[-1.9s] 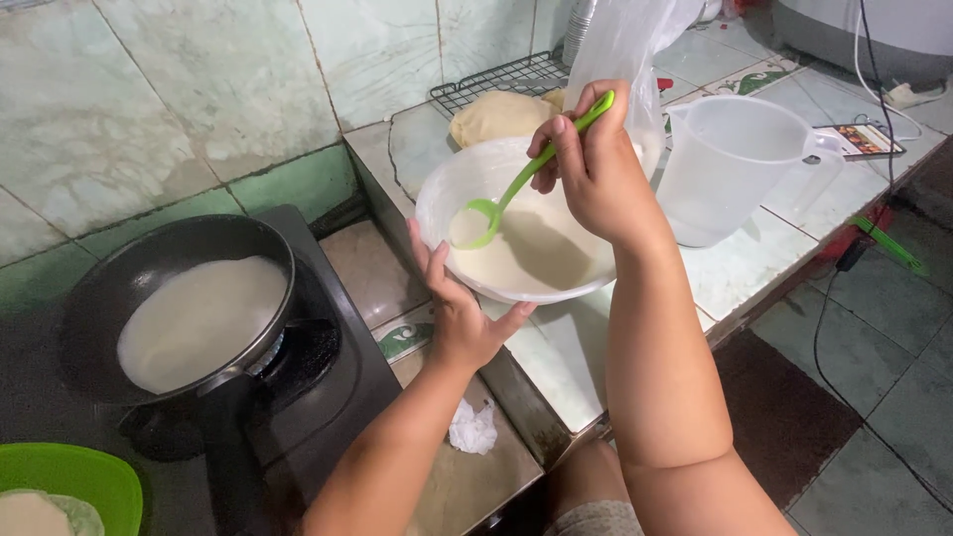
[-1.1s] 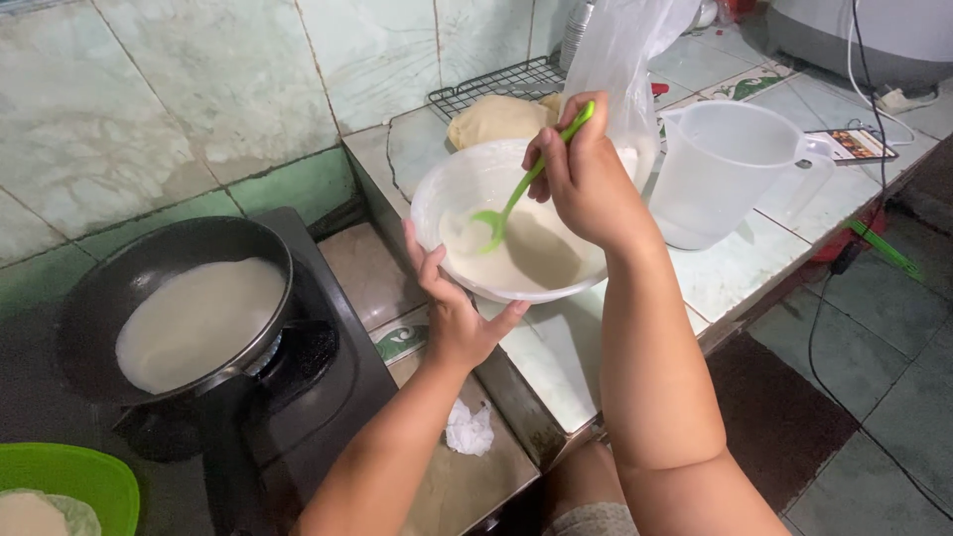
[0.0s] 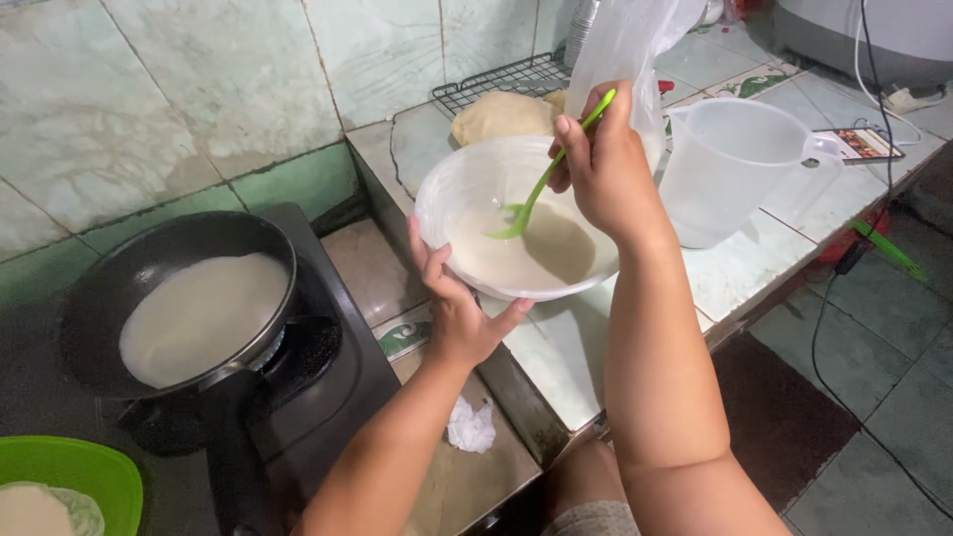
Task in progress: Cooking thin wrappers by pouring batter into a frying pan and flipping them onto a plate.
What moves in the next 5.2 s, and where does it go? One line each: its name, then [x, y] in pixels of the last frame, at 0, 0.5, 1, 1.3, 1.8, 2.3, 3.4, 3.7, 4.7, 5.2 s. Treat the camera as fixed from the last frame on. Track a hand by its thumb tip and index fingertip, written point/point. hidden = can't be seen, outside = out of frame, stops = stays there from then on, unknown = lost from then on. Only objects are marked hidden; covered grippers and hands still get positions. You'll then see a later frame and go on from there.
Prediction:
green plastic ladle: [546, 174] [534, 164] [549, 158] [544, 165] [537, 157] [541, 174] [523, 170] [546, 179] [535, 168] [533, 180]
left hand: [530, 296]/[446, 243] [531, 296]/[446, 242] [531, 296]/[446, 242] [530, 295]/[447, 242] [531, 297]/[448, 243] [531, 297]/[447, 242] [536, 303]/[459, 255] [504, 301]/[437, 241] [523, 305]/[453, 260] [490, 296]/[432, 243]
right hand: [562, 117]/[590, 112] [566, 108]/[598, 101] [574, 106]/[606, 102] [562, 112]/[595, 100] [570, 107]/[600, 104] [564, 120]/[588, 115] [555, 122]/[579, 113] [566, 130]/[588, 119] [565, 123]/[589, 114] [547, 137]/[571, 126]

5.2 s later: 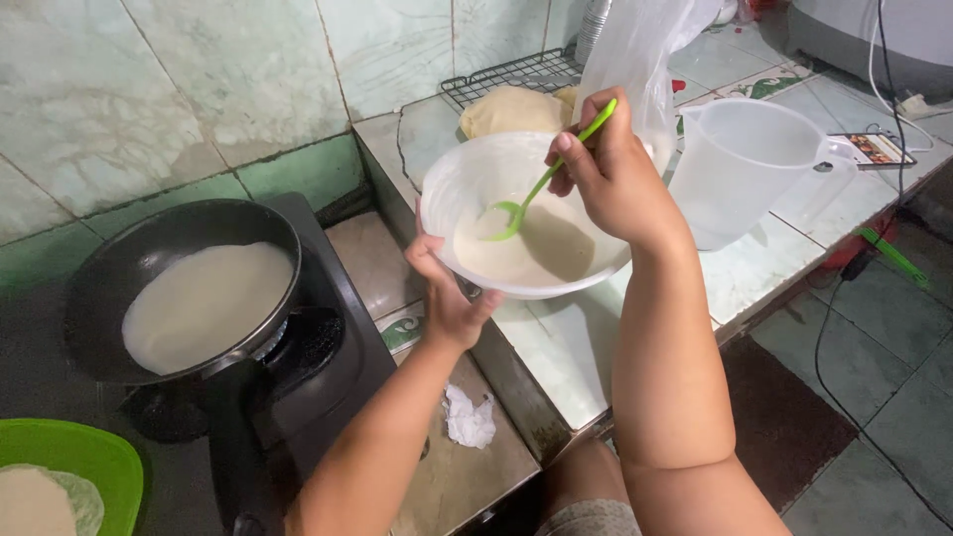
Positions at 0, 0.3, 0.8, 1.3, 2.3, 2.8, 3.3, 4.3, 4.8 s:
green plastic ladle: [545, 177] [556, 164] [560, 174] [552, 162] [537, 180] [522, 175] [548, 155] [538, 168] [552, 171]
left hand: [498, 293]/[440, 238] [480, 286]/[430, 228] [513, 299]/[449, 255] [470, 279]/[431, 225] [468, 277]/[421, 225] [437, 250]/[398, 212] [489, 291]/[423, 234] [478, 280]/[419, 215] [467, 275]/[409, 224]
right hand: [562, 134]/[586, 123] [586, 117]/[612, 108] [584, 120]/[608, 111] [596, 109]/[620, 102] [559, 136]/[582, 125] [554, 131]/[579, 119] [585, 113]/[611, 107] [578, 118]/[603, 111] [592, 121]/[609, 108]

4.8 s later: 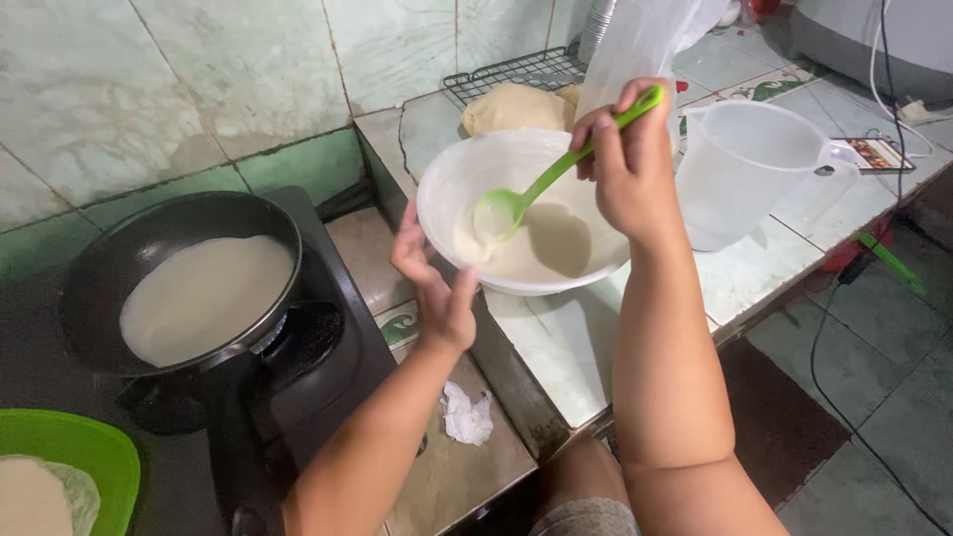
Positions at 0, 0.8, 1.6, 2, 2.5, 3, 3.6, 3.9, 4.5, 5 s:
green plastic ladle: [557, 168] [554, 165] [561, 158] [539, 165] [558, 151] [548, 171] [535, 166] [556, 163] [545, 172] [536, 158]
left hand: [471, 270]/[413, 219] [519, 292]/[432, 223] [512, 284]/[429, 227] [526, 289]/[444, 241] [506, 288]/[428, 222] [529, 298]/[439, 236] [535, 295]/[451, 242] [516, 281]/[439, 232] [475, 267]/[430, 217] [528, 286]/[466, 245]
right hand: [598, 119]/[615, 106] [586, 119]/[608, 111] [599, 113]/[618, 110] [575, 115]/[602, 108] [604, 104]/[628, 100] [577, 120]/[599, 116] [572, 117]/[593, 112] [593, 114]/[613, 108] [573, 123]/[594, 115] [581, 116]/[601, 110]

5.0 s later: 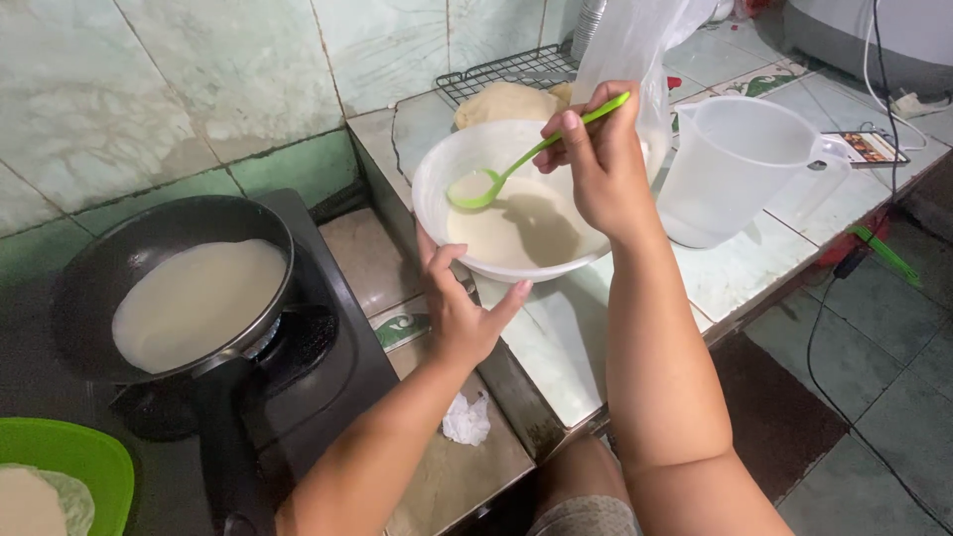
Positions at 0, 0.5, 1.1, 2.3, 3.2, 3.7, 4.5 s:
green plastic ladle: [529, 155] [548, 157] [540, 167] [534, 146] [554, 145] [578, 174] [580, 160]
left hand: [522, 283]/[460, 243] [475, 271]/[428, 219] [512, 288]/[440, 234] [501, 275]/[426, 222] [512, 280]/[429, 220] [515, 278]/[432, 220] [447, 238]/[417, 214]
right hand: [574, 112]/[594, 106] [589, 113]/[610, 104] [567, 123]/[589, 113] [574, 112]/[598, 105] [587, 111]/[591, 98] [598, 109]/[598, 109] [609, 107]/[621, 101]

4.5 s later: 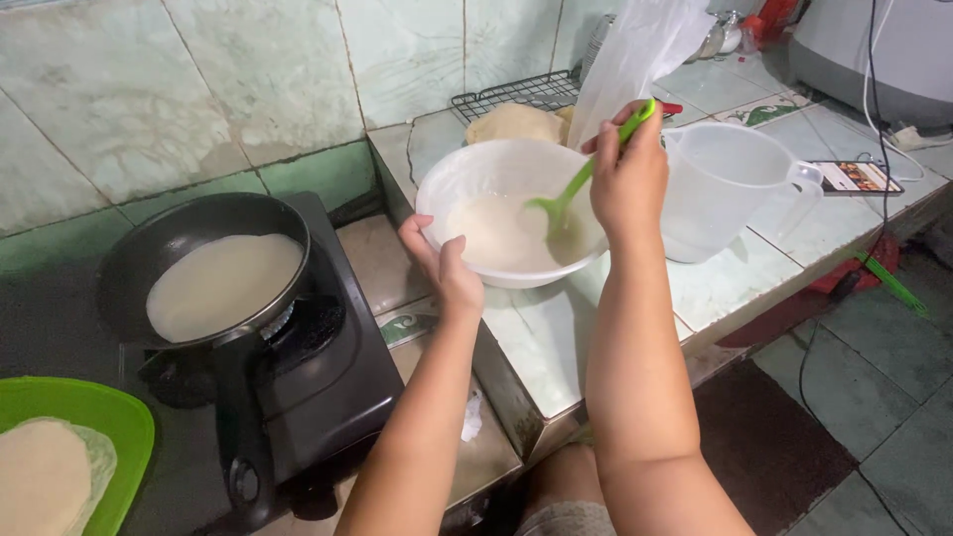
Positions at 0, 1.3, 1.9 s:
green plastic ladle: [584, 174] [560, 175] [526, 179]
right hand: [612, 126]/[623, 121] [571, 137]/[582, 134] [545, 147]/[553, 144]

